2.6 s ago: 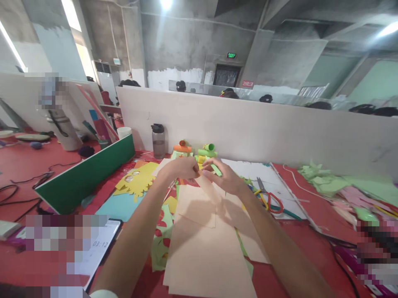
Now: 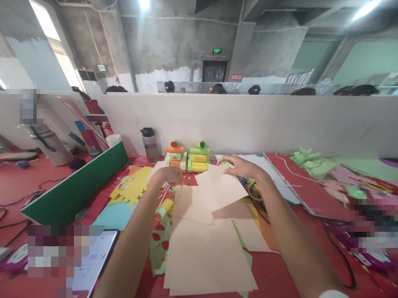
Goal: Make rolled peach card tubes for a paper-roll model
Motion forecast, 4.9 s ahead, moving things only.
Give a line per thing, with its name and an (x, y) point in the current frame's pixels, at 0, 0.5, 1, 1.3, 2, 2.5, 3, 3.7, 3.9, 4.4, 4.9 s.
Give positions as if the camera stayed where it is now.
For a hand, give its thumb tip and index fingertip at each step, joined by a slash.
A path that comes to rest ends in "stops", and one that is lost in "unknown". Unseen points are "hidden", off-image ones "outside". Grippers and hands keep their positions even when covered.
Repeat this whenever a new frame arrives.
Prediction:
small peach card square: (220, 187) (241, 196) (236, 205) (245, 206) (247, 199) (223, 206) (205, 211) (199, 201) stops
small peach card square: (194, 204) (194, 204) (194, 204) (195, 205) (189, 203) (194, 218) (193, 210) hidden hidden hidden hidden
green pen: (228, 165) (242, 168) (231, 175) (238, 174) (246, 167) (227, 174) (221, 180) (213, 189) (217, 190) stops
left hand: (183, 184)/(182, 180) (196, 190)/(198, 190) (184, 190)/(186, 181) (184, 192)/(185, 186) (194, 181)/(195, 180) (189, 197)/(197, 190) (195, 190)/(198, 188) (184, 189)/(186, 189) (180, 188)/(186, 187) (181, 190)/(186, 191) (182, 191)/(188, 191)
right hand: (225, 171)/(218, 166) (242, 176)/(231, 172) (234, 184)/(223, 183) (241, 184)/(230, 183) (241, 176)/(236, 171) (225, 183)/(218, 177) unknown

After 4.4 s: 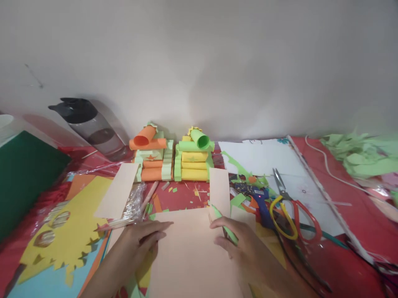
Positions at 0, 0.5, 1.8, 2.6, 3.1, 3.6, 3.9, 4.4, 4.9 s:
small peach card square: (194, 252) (192, 255) (200, 256) (202, 266) (200, 259) stops
left hand: (162, 231)/(171, 225) (163, 231)/(174, 227) (163, 236)/(170, 219) (169, 233)/(172, 237) (170, 235)/(168, 231) (165, 233)/(171, 233) (172, 239)/(170, 234) (171, 240)/(166, 234) (172, 240)/(169, 232)
right hand: (216, 237)/(210, 230) (216, 241)/(208, 237) (220, 233)/(210, 214) (220, 234)/(210, 212) (222, 234)/(214, 212) (222, 233)/(214, 213) (222, 233)/(214, 213) (222, 234)/(214, 214) (221, 234)/(215, 216)

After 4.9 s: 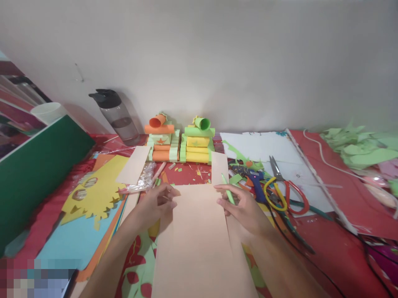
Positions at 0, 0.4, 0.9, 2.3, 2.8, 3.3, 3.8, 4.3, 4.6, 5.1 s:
small peach card square: (200, 216) (199, 216) (199, 216) (223, 235) (215, 231) (200, 222) stops
green pen: (228, 191) (228, 192) (227, 192) (240, 197) (238, 194) (229, 194) stops
right hand: (218, 198)/(214, 188) (219, 198)/(214, 189) (218, 199)/(214, 191) (232, 204)/(224, 195) (230, 203)/(222, 190) (220, 202)/(214, 193) (220, 201)/(218, 189) (219, 200)/(219, 192) stops

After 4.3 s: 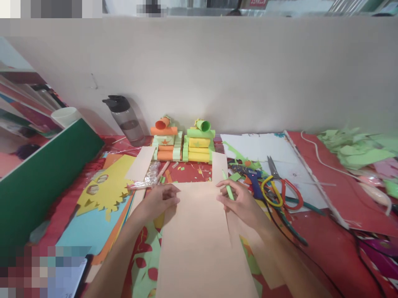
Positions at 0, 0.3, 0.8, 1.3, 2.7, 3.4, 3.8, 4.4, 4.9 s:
small peach card square: (201, 213) (202, 213) (201, 212) (200, 214) (200, 215) (200, 223) (193, 228) (200, 215) (204, 207)
small peach card square: hidden hidden hidden hidden hidden hidden (203, 219) (191, 219) (195, 215)
green pen: (228, 189) (229, 189) (227, 188) (227, 189) (228, 190) (223, 194) (221, 195) (227, 192) (237, 185)
left hand: (180, 200)/(180, 195) (179, 200)/(180, 195) (180, 199)/(184, 193) (180, 199)/(185, 193) (179, 193)/(178, 202) (188, 199)/(194, 201) (189, 204)/(184, 211) (182, 195)/(177, 200) (180, 194)/(175, 192)
right hand: (218, 195)/(218, 188) (219, 195)/(219, 189) (218, 195)/(217, 190) (217, 197)/(215, 190) (219, 196)/(216, 192) (216, 203)/(210, 195) (213, 206)/(208, 199) (217, 199)/(215, 192) (226, 188)/(225, 180)

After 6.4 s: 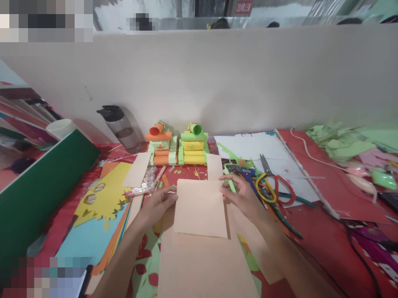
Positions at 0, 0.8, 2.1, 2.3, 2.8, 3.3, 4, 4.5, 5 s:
small peach card square: (201, 208) (203, 202) (199, 215) stops
small peach card square: (201, 209) (202, 199) hidden hidden hidden hidden hidden hidden hidden
green pen: (231, 183) (235, 180) (226, 188) (225, 189) (226, 190) (226, 191) (226, 190) stops
right hand: (220, 187)/(220, 181) (224, 185)/(226, 177) (217, 194)/(213, 183) (216, 195)/(213, 185) (217, 196)/(213, 185) (216, 197)/(212, 186) (217, 196)/(213, 186) stops

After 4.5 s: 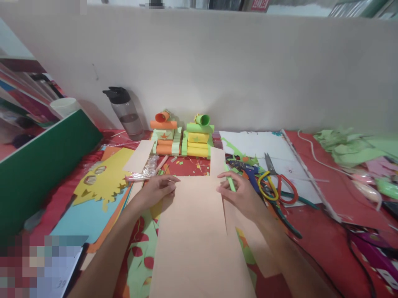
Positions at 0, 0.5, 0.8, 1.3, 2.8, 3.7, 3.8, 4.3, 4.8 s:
small peach card square: (199, 205) (198, 205) (197, 205) (184, 177) (159, 161) (143, 164) stops
green pen: (231, 181) (230, 181) (228, 180) (227, 183) (229, 201) stops
scissors with yellow and red handles: (275, 181) (275, 181) (275, 181) (275, 181) (273, 180) (204, 202) (197, 201) (188, 200) (189, 200)
left hand: (179, 185)/(179, 183) (180, 187)/(179, 183) (179, 189)/(177, 185) (163, 172)/(157, 171) (179, 180)/(178, 182) (171, 172)/(178, 185) (168, 171)/(176, 184) stops
right hand: (219, 186)/(218, 179) (218, 186)/(218, 179) (217, 187)/(217, 179) (217, 190)/(214, 182) (270, 181)/(274, 173) (190, 204)/(191, 194) (186, 205)/(187, 196) (178, 201)/(178, 196) (178, 201)/(179, 196)

